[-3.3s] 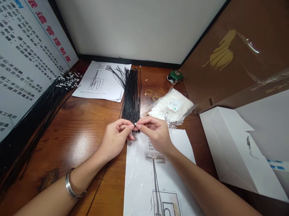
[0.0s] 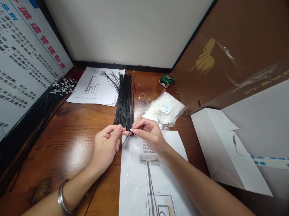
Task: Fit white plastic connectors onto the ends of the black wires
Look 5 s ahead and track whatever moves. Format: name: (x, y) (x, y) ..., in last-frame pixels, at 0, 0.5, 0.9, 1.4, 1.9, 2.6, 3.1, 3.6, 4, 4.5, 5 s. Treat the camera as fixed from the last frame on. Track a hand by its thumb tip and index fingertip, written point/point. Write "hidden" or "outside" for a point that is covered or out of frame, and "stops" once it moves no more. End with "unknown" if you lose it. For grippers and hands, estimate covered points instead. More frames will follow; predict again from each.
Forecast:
thin black wire: (123, 144) (109, 169) (109, 175) (111, 177) hidden hidden hidden hidden hidden hidden hidden
white plastic connector: (131, 130) (129, 130) (128, 129) (137, 118) hidden hidden hidden hidden hidden hidden hidden
left hand: (124, 125)/(126, 132) (128, 129)/(125, 133) (130, 131)/(131, 137) (131, 139)/(132, 140) unknown
right hand: (132, 130)/(135, 131) (131, 130)/(133, 131) (130, 130)/(132, 131) (139, 120)/(140, 121) (165, 120)/(159, 118) (159, 117)/(156, 117) (163, 118)/(157, 120) (137, 123)/(135, 127) (136, 122)/(135, 125) (131, 129)/(127, 129) (131, 129)/(128, 129)

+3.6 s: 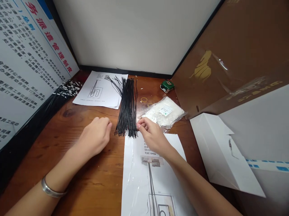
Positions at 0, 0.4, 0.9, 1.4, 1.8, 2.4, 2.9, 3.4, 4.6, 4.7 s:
thin black wire: hidden hidden hidden (131, 131) (134, 141) (125, 145) (123, 154) (125, 158) (122, 165) (119, 164)
left hand: (110, 123)/(108, 129) (118, 127)/(116, 133) (130, 135)/(127, 143) (130, 138)/(129, 146) (127, 129)/(125, 144) (130, 139)/(127, 146) (130, 131)/(128, 139) (128, 131)/(125, 143) (133, 139)/(128, 146) (131, 137)/(130, 144)
right hand: (139, 125)/(138, 128) (139, 124)/(138, 127) (134, 130)/(131, 130) (135, 131)/(132, 131) (136, 133)/(133, 133) (136, 132)/(132, 132) (129, 144)/(124, 147) (134, 136)/(130, 135) (135, 133)/(131, 131) (134, 135)/(129, 133)

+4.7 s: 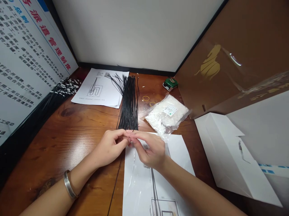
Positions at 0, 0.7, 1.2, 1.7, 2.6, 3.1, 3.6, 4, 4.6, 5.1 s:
thin black wire: (119, 168) (115, 170) (117, 170) (118, 171) (116, 171) (115, 172) stops
left hand: (132, 138)/(131, 146) (133, 135)/(135, 140) (133, 134)/(136, 141) (133, 132)/(135, 134) (131, 132)/(133, 138) (132, 132)/(133, 139) stops
right hand: (135, 136)/(130, 135) (136, 135)/(132, 133) (135, 129)/(130, 129) (135, 129)/(132, 128) (134, 130)/(133, 127) (134, 128)/(134, 127) (134, 130)/(133, 130) stops

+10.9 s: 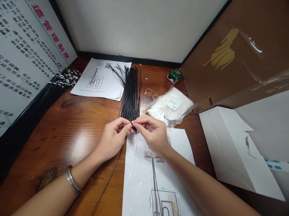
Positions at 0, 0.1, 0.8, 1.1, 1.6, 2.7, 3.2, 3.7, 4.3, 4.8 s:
thin black wire: (115, 168) (115, 168) (115, 168) (118, 167) (115, 167) (117, 169) (111, 169) (90, 161) hidden hidden
white plastic connector: (132, 122) (132, 122) (132, 123) (133, 122) (132, 123) (133, 125) (132, 124) (136, 91) hidden hidden
left hand: (133, 125)/(133, 130) (133, 125)/(133, 130) (132, 124)/(132, 130) (133, 124)/(134, 129) (133, 125)/(135, 132) (132, 130)/(134, 133) (132, 128)/(133, 132) (111, 116)/(115, 117) (88, 104)/(84, 101) (118, 121)/(114, 123)
right hand: (135, 124)/(134, 125) (134, 125)/(134, 125) (133, 125)/(133, 127) (135, 123)/(133, 124) (135, 124)/(133, 126) (135, 126)/(135, 127) (137, 124)/(135, 125) (171, 103)/(166, 104) (169, 116)/(165, 112) (170, 115)/(165, 114)

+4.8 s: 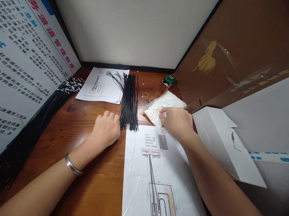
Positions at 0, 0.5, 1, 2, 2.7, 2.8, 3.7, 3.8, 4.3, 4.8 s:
thin black wire: hidden (119, 110) (101, 148) (98, 158) (105, 162) (106, 162) (113, 155) stops
left hand: (118, 121)/(115, 124) (115, 121)/(113, 125) (84, 178)/(72, 186) (115, 124)/(110, 126) (131, 123)/(131, 128) (134, 124)/(131, 129) (131, 118)/(130, 120) (132, 118)/(131, 122) (133, 119)/(132, 122) (134, 120)/(131, 123)
right hand: (165, 115)/(161, 115) (166, 113)/(163, 114) (134, 123)/(130, 125) (135, 120)/(132, 122) (134, 118)/(134, 118) (134, 118)/(133, 118) (135, 117)/(133, 118) (135, 118)/(132, 118) (133, 120)/(132, 121) (134, 121)/(131, 118)

